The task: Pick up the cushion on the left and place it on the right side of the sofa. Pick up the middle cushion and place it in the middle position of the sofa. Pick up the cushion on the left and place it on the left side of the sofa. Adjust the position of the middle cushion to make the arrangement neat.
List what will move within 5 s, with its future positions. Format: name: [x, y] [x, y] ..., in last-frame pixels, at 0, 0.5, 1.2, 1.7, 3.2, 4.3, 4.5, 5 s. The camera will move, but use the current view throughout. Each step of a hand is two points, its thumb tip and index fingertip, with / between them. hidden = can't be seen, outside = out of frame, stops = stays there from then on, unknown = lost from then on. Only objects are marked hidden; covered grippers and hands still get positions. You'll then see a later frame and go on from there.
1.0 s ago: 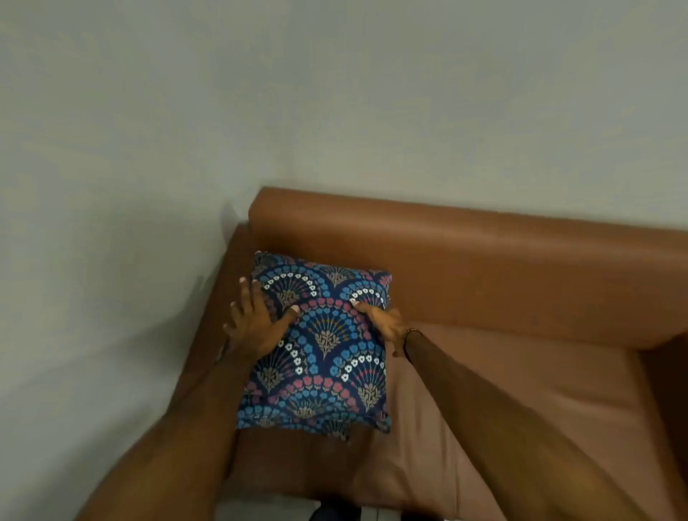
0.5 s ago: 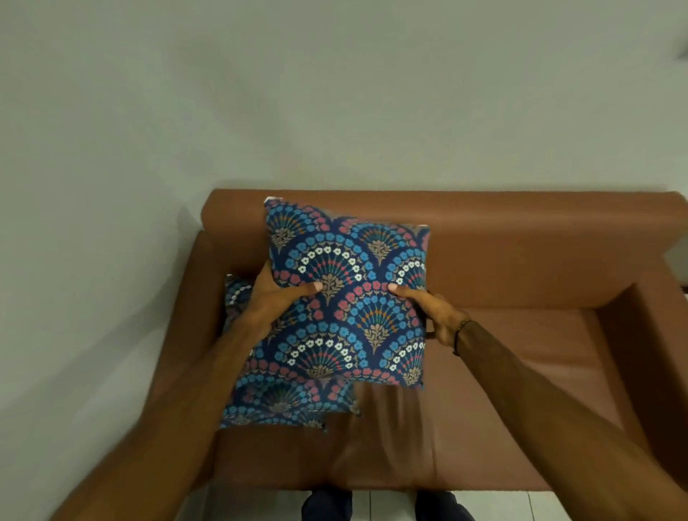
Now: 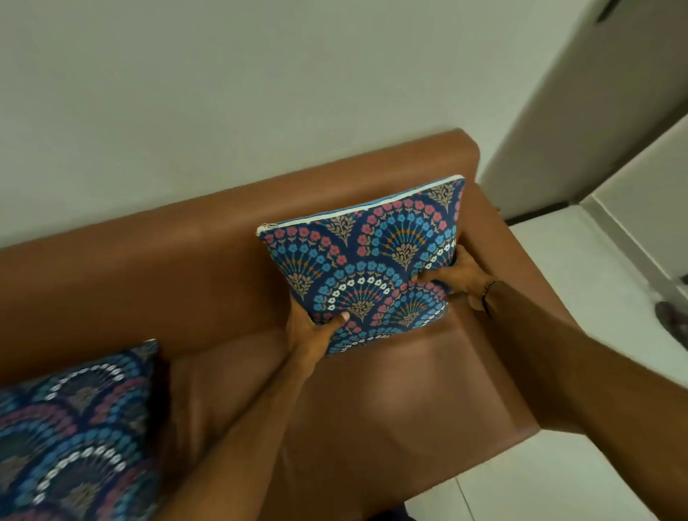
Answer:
blue fan-patterned cushion: [368, 266] [413, 259] [381, 295] stops
blue fan-patterned cushion: [73, 443] [73, 443] [73, 443] [117, 446] [281, 311] [281, 311] [281, 311] [249, 323]
blue fan-patterned cushion: [183, 501] [183, 501] [183, 501] hidden [125, 462] [28, 399] stops
left hand: [352, 317]/[308, 283] [406, 296]/[368, 275] [120, 388]/[102, 365] outside [3, 448]/outside [86, 438]/[65, 441] [176, 402]/[141, 384] [216, 360]/[177, 343]
right hand: [413, 280]/[433, 252] [449, 272]/[464, 253] [185, 391]/[231, 368] [70, 440]/[102, 412] [35, 467]/[69, 444] [186, 417]/[183, 405] [258, 378]/[272, 372] [275, 346]/[298, 307]

